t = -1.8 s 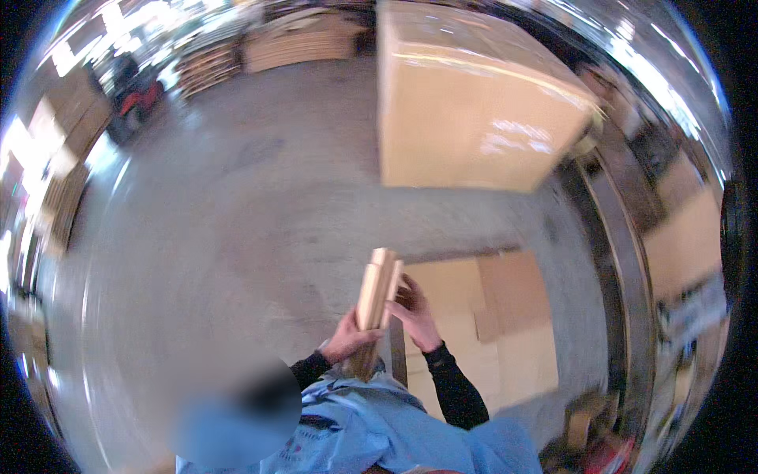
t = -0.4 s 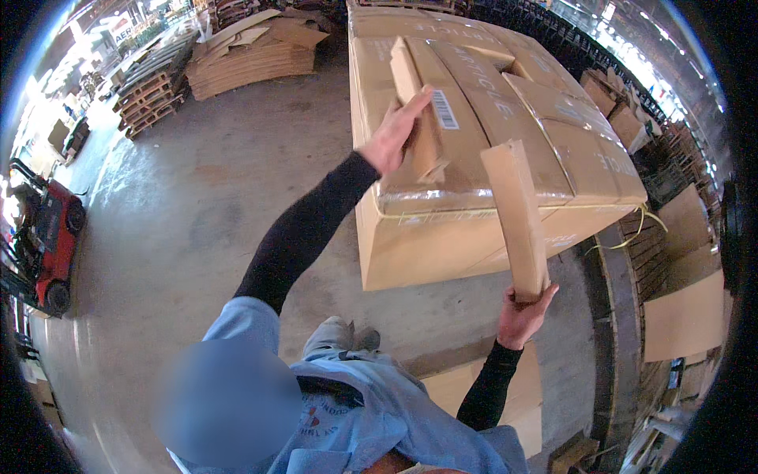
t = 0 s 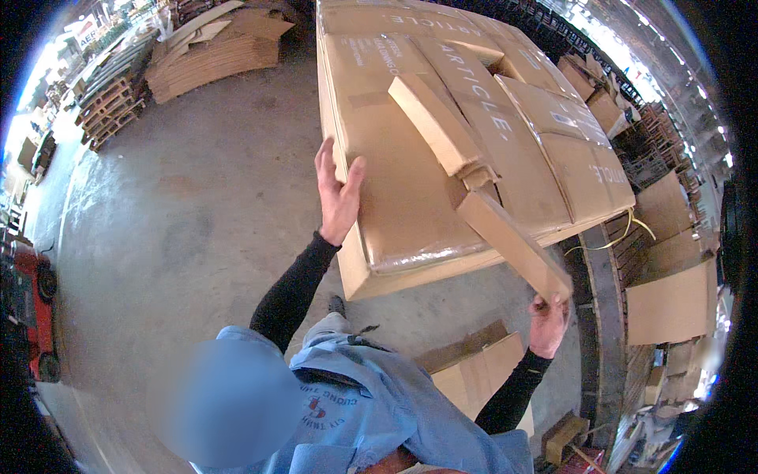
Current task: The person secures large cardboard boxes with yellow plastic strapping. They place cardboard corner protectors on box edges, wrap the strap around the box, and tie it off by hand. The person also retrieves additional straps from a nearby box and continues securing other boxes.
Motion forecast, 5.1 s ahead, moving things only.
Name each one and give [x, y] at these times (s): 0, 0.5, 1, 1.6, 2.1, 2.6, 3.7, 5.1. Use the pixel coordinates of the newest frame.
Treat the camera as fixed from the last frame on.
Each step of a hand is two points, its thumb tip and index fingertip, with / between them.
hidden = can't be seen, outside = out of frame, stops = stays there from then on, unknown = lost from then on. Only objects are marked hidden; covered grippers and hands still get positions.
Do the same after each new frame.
torn cardboard corner protector: [515, 246] [535, 198] [313, 142] [299, 152] [335, 212] [338, 304] [309, 331] [284, 345]
yellow plastic strap: [340, 178] [343, 197] [337, 209] [300, 213] [269, 358] stops
left hand: [358, 161]/[337, 142] [345, 190]/[337, 192] [343, 187]/[336, 176] [307, 200]/[301, 182] [317, 228]/[336, 234] [310, 252]/[315, 262] [284, 281]/[295, 276] [260, 302]/[284, 295]
right hand: [558, 295]/[556, 284] [646, 206]/[633, 140] [319, 121]/[326, 64] [293, 150]/[278, 124] [308, 189]/[301, 169] [333, 354]/[320, 356] [298, 379]/[288, 386] [265, 374]/[246, 359]

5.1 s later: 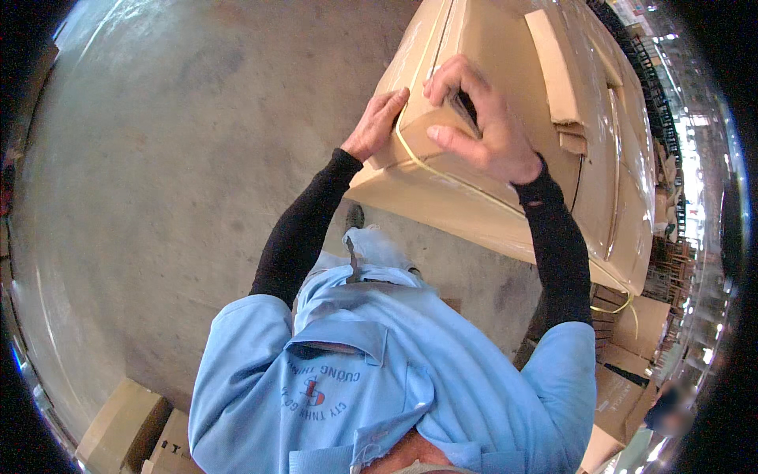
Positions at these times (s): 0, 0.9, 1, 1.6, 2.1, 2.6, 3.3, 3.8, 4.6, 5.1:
torn cardboard corner protector: [424, 133] [410, 116] [408, 118] [419, 128] [409, 127] [429, 136] outside [365, 235] [275, 415] [319, 367]
left hand: [402, 91]/[412, 105] [389, 92]/[404, 100] [388, 90]/[402, 95] [393, 93]/[405, 109] [380, 86]/[400, 103] [385, 125]/[377, 120] [335, 45]/[375, 39] [365, 239]/[391, 228] [331, 378]/[327, 374] [329, 369]/[340, 361]
right hand: [440, 128]/[443, 99] [428, 99]/[432, 69] [423, 96]/[432, 68] [437, 125]/[442, 100] [423, 119]/[431, 86] [437, 155]/[436, 141] unknown

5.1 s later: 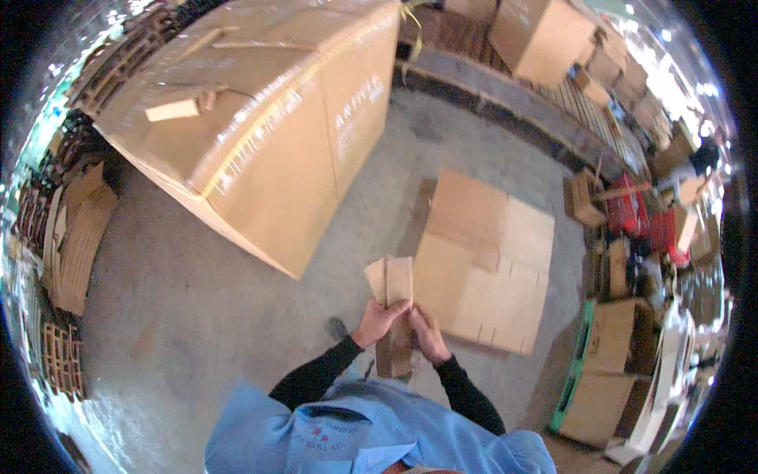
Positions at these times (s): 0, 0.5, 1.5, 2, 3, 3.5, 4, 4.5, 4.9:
torn cardboard corner protector: [397, 310] [341, 197] [214, 68] [194, 66] stops
cardboard corner protector: [178, 108] [178, 108] [178, 108] [164, 100] [97, 114] [136, 166] [156, 156] [197, 185] [197, 186]
yellow plastic strap: [272, 113] [272, 113] [272, 113] [272, 113] [203, 185] [202, 192] [236, 178] stops
left hand: [405, 301]/[404, 290] [340, 181]/[335, 171] [203, 124]/[179, 124] [156, 165]/[142, 163] [174, 178]/[177, 185] [170, 183]/[163, 189] [185, 185]/[198, 181] [191, 197]/[203, 203] [212, 222]/[230, 221]
right hand: [409, 314]/[404, 304] [350, 239]/[353, 231] [225, 51]/[233, 38] [186, 100]/[183, 88] [122, 103]/[121, 98] [153, 170]/[144, 161] [141, 154]/[131, 130] [210, 185]/[184, 173] [193, 169]/[170, 162]

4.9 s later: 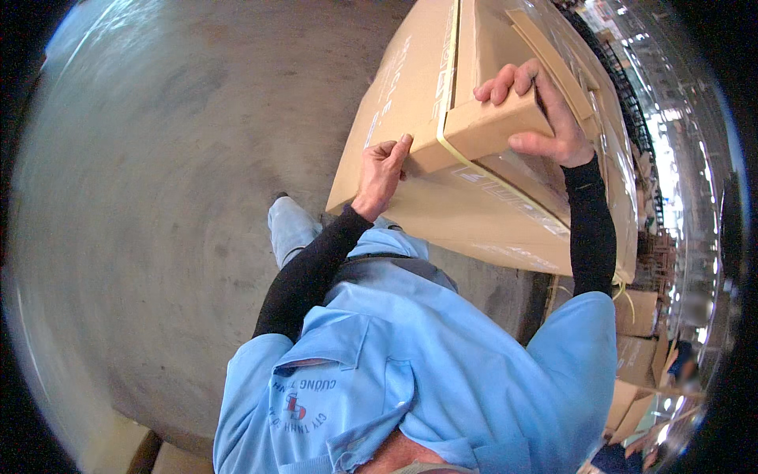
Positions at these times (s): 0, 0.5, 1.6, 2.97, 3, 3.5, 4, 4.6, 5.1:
cardboard corner protector: [474, 130] [435, 143] hidden hidden hidden hidden hidden hidden hidden
cardboard corner protector: [554, 65] [554, 65] [547, 23] outside outside outside outside [508, 6] outside
yellow plastic strap: [441, 136] [441, 136] [441, 136] hidden hidden [488, 14] [490, 6] [488, 11] outside
left hand: [407, 137]/[409, 163] [381, 102]/[376, 75] [374, 57]/[378, 66] outside outside [493, 4]/[491, 11] [486, 3]/[496, 10] [495, 19]/[493, 24] outside
right hand: [515, 141]/[523, 95] [547, 122]/[544, 35] [541, 26]/[557, 30] outside outside outside outside outside outside

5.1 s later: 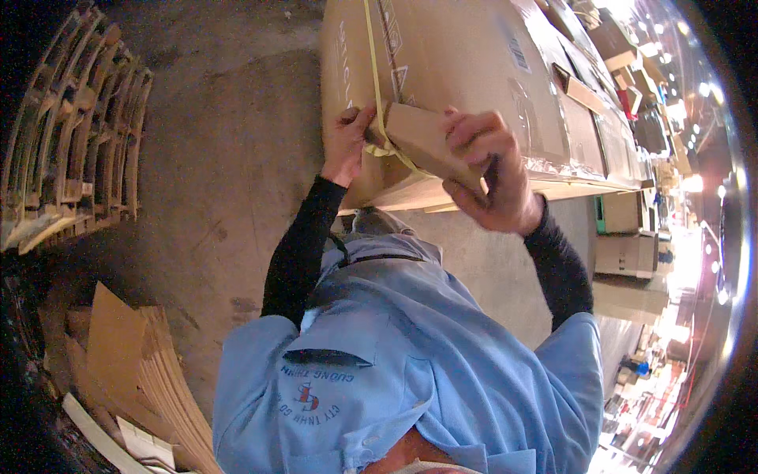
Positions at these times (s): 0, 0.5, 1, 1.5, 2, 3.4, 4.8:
torn cardboard corner protector: [607, 88] [607, 88] [607, 88] [607, 88] [607, 88] [587, 77] outside
cardboard corner protector: [429, 142] [415, 134] [438, 145] [418, 201] [439, 157] hidden hidden
cardboard corner protector: [580, 90] [580, 90] [580, 90] [580, 90] [578, 93] [586, 116] [145, 170]
left hand: [369, 107]/[375, 116] [358, 143]/[366, 142] [364, 168]/[379, 181] [361, 171]/[351, 172] [414, 142]/[422, 91] [556, 121]/[564, 93] [152, 169]/[159, 176]
right hand: [453, 180]/[466, 158] [449, 145]/[454, 102] [486, 157]/[476, 118] [477, 212]/[450, 144] [565, 104]/[561, 65] [579, 82]/[583, 77] outside

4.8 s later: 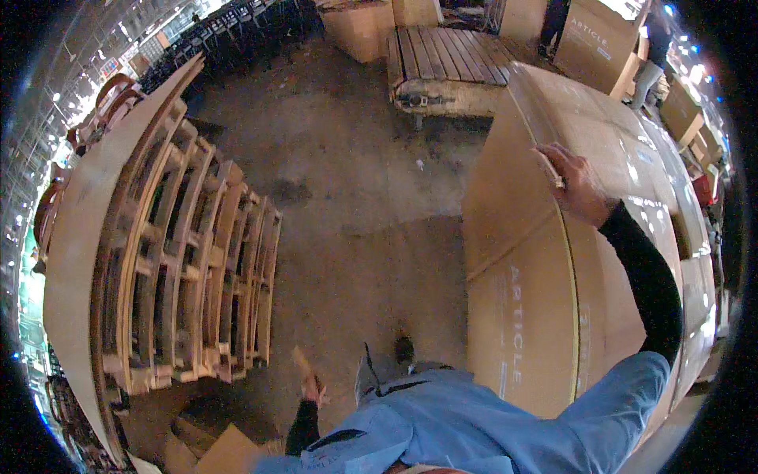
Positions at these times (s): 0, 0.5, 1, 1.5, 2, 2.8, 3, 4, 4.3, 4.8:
torn cardboard corner protector: [550, 169] [438, 117] [433, 166] [416, 106] [404, 75] outside outside hidden hidden hidden
cardboard corner protector: [306, 370] [300, 288] [299, 150] [309, 143] [317, 61] [324, 26] [333, 13] outside [333, 12] [336, 17]
left hand: [312, 368]/[319, 373] [304, 276]/[311, 283] [305, 154]/[303, 161] [320, 138]/[316, 143] [321, 64]/[321, 70] [328, 30]/[324, 35] [337, 17]/[332, 20] [346, 5]/[337, 7] [345, 17]/[334, 18] [348, 22]/[338, 22]
right hand: [547, 182]/[533, 147] [439, 108]/[436, 108] [429, 162]/[436, 161] [417, 99]/[423, 99] [406, 69]/[414, 72] outside outside outside stops

